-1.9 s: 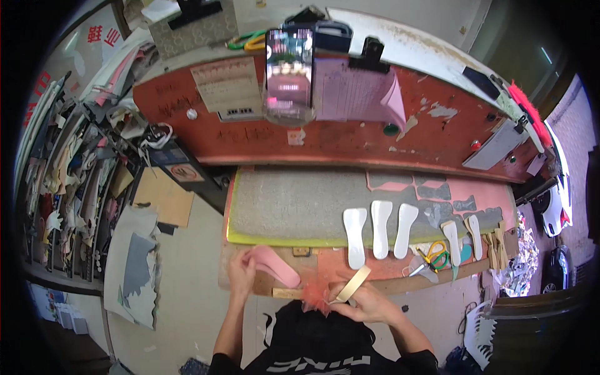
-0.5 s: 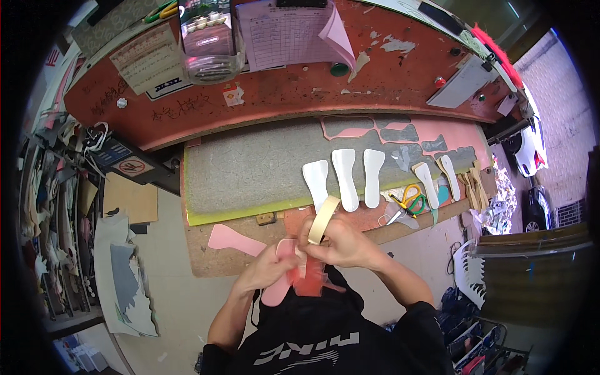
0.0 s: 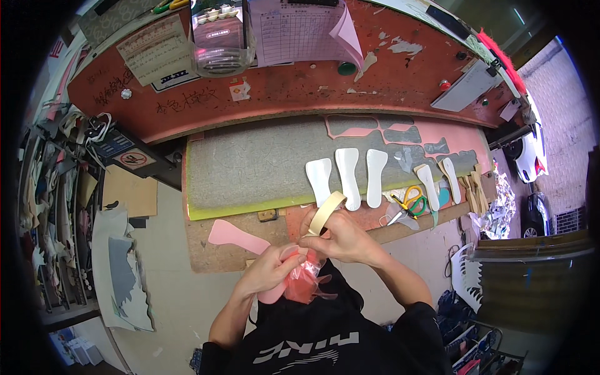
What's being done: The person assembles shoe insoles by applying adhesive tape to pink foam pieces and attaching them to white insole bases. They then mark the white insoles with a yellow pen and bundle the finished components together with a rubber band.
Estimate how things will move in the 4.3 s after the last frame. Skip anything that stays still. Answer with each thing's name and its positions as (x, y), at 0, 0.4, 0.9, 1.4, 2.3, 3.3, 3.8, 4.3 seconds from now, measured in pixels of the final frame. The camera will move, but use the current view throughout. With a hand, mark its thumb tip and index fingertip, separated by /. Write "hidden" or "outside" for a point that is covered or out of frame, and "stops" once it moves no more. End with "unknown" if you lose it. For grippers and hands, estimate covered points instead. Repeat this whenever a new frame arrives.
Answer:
masking tape roll: (326, 213) (346, 260) (314, 299) (334, 211) (343, 249) (409, 270) (312, 265) (319, 221)
bunch of pink backing film: (305, 279) (311, 284) (291, 303) (314, 276) (288, 261) (343, 312) (284, 295) (275, 293)
pink-backed white insole: (277, 278) (288, 282) (259, 237) (280, 272) (277, 256) (258, 190) stops
pink-backed white insole: (237, 237) (237, 237) (237, 237) (237, 237) (237, 237) (241, 238) (255, 240) (277, 280)
left hand: (305, 257)/(309, 257) (280, 238)/(305, 235) (249, 208)/(256, 201) (287, 231)/(309, 233) (277, 217)/(302, 222) (235, 238)/(208, 229) (250, 245)/(244, 225) (288, 244)/(303, 243)
right hand: (305, 244)/(307, 238) (306, 257)/(301, 251) (319, 324)/(315, 321) (305, 239)/(306, 231) (306, 253)/(304, 246) (404, 314)/(405, 314) (304, 299)/(298, 298) (299, 248)/(298, 241)

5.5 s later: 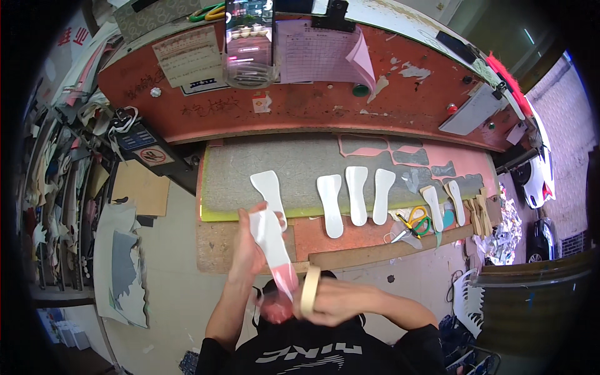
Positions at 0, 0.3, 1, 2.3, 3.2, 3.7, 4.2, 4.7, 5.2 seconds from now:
masking tape roll: (309, 292) (364, 275) (325, 226) (310, 219) (359, 0) (349, 7) (349, 7) (349, 7) hidden
bunch of pink backing film: (277, 305) (316, 334) (308, 280) (305, 281) (198, 267) (186, 273) (238, 286) (350, 286) hidden
pink-backed white insole: (273, 246) (264, 257) (289, 270) (239, 213) stops
white insole: (382, 195) (382, 195) (382, 195) (382, 195) (382, 195) (382, 195) (382, 195) (382, 195) (383, 183)
left hand: (236, 208)/(269, 203) (259, 207)/(268, 207) (303, 268)/(311, 265) (284, 230)/(281, 202) (183, 253)/(188, 256) (172, 274)/(174, 274) (242, 278)/(243, 278) (334, 296)/(338, 288) (387, 207)/(382, 190)
right hand: (309, 314)/(305, 312) (349, 318)/(350, 316) (312, 256)/(311, 247) (295, 242)/(284, 234) outside/(366, 3) (263, 33)/(271, 14) (286, 274)/(284, 269) (365, 288)/(367, 287) (404, 234)/(407, 233)

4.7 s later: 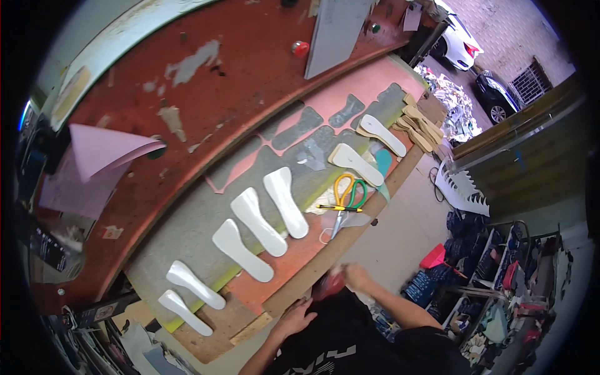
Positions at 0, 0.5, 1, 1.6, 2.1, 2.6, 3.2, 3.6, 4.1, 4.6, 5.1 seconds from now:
white insole: (258, 221) (258, 221) (258, 221) (258, 221) (258, 221) (258, 221) (258, 221) (258, 221) (244, 213) (278, 239) (278, 238)
white insole: (285, 202) (278, 189) (279, 194) (300, 218) (300, 220) (299, 219) (290, 205) (291, 199) (287, 196) stops
yellow pen: (336, 208) (326, 211) (363, 157) (312, 160) (300, 186) (313, 165) (304, 181) (313, 161) (305, 153) (267, 201) (271, 191)
left hand: (317, 312)/(316, 299) (299, 213)/(280, 200) (297, 219)/(276, 199) (305, 227)/(300, 215) (299, 220)/(306, 215) (304, 221)/(306, 217) (308, 221)/(285, 212) (307, 213)/(284, 206) (259, 230)/(242, 223) (277, 238)/(282, 231) (275, 236)/(277, 230)
right hand: (344, 276)/(346, 273) (340, 216)/(343, 211) (350, 173)/(348, 172) (300, 176)/(299, 177) (293, 200)/(293, 198) (301, 178)/(301, 178) (296, 198)/(296, 195) (298, 173)/(298, 174) (289, 165)/(287, 166) (265, 219)/(266, 216) (264, 207)/(265, 207)

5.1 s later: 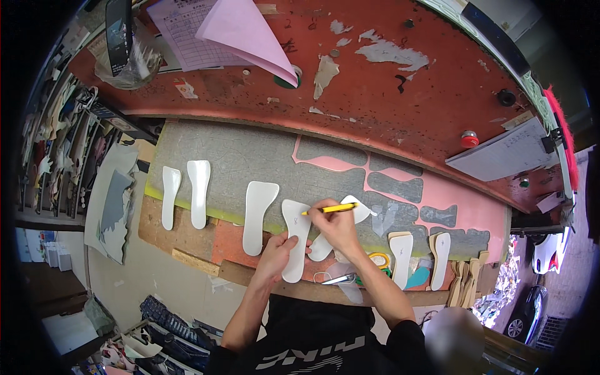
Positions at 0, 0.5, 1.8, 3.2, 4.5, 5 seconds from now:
white insole: (257, 216) (257, 216) (253, 227) (249, 219) (294, 219) (290, 218)
white insole: (295, 239) (296, 216) (295, 230) (295, 230) (307, 215) (307, 216)
white insole: (337, 228) (337, 228) (337, 228) (337, 228) (328, 227) (342, 241)
yellow pen: (333, 208) (322, 203) (274, 198) (272, 198) (353, 199) (377, 203)
left hand: (295, 235)/(302, 233) (298, 235)/(291, 214) (250, 245)/(260, 231) (255, 245)/(246, 224) (280, 237)/(275, 219) (282, 238)/(271, 220)
right hand: (315, 210)/(315, 211) (306, 207)/(309, 207) (259, 207)/(264, 206) (260, 205)/(266, 205) (350, 218)/(362, 205) (361, 230)/(362, 217)

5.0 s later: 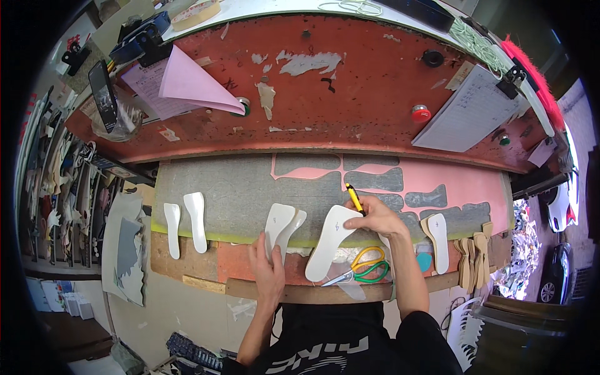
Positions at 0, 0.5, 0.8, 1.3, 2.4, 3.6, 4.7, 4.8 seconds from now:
pink-backed white insole: (197, 221) (197, 221) (197, 221) (197, 221) (194, 213) (213, 219) (205, 237) (205, 237)
white insole: (277, 228) (244, 229) hidden hidden hidden hidden hidden hidden
white insole: (294, 225) (259, 221) hidden hidden hidden hidden hidden hidden
white insole: (330, 241) (281, 241) (284, 232) (273, 233) (336, 224) (327, 226) stops
yellow pen: (355, 199) (301, 201) (308, 194) (311, 197) (346, 193) (231, 212) (216, 208) (215, 211)
left hand: (274, 248)/(262, 234) (253, 252)/(241, 237) (286, 252)/(266, 236) (278, 256)/(277, 240) (214, 239)/(200, 224) (219, 244)/(215, 235) (201, 240)/(212, 234) (202, 240)/(213, 234)
right hand: (345, 227)/(344, 215) (295, 228)/(293, 216) (305, 206)/(307, 203) (304, 214)/(305, 208) (346, 204)/(348, 188) (219, 214)/(224, 215) (204, 215)/(210, 215) (204, 216)/(210, 215)

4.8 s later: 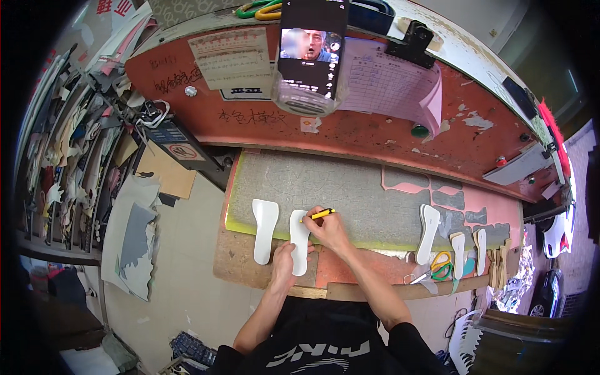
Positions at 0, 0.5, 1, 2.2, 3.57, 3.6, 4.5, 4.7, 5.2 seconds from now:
pink-backed white insole: (299, 241) (300, 241) (321, 216) (319, 221) (319, 221) (319, 221) hidden hidden hidden
pink-backed white insole: (264, 230) (264, 230) (264, 230) (263, 220) (270, 241) (269, 241) (315, 214) (306, 206) (350, 216)
yellow pen: (320, 215) (321, 213) (354, 200) (284, 203) (282, 213) (286, 212) (348, 268) stops
left hand: (293, 244)/(302, 238) (293, 244)/(303, 238) (321, 240)/(314, 224) (272, 242)/(264, 227) (264, 246)/(274, 237) (263, 246)/(273, 237) (311, 236)/(307, 212) (304, 225)/(299, 200) (355, 226)/(340, 211)
right hand: (307, 218)/(310, 219) (309, 218)/(313, 219) (335, 197)/(335, 198) (272, 207)/(276, 209) (273, 222)/(279, 224) (276, 225)/(282, 227) (419, 256)/(432, 252) (446, 261)/(455, 258) (498, 275)/(502, 273)

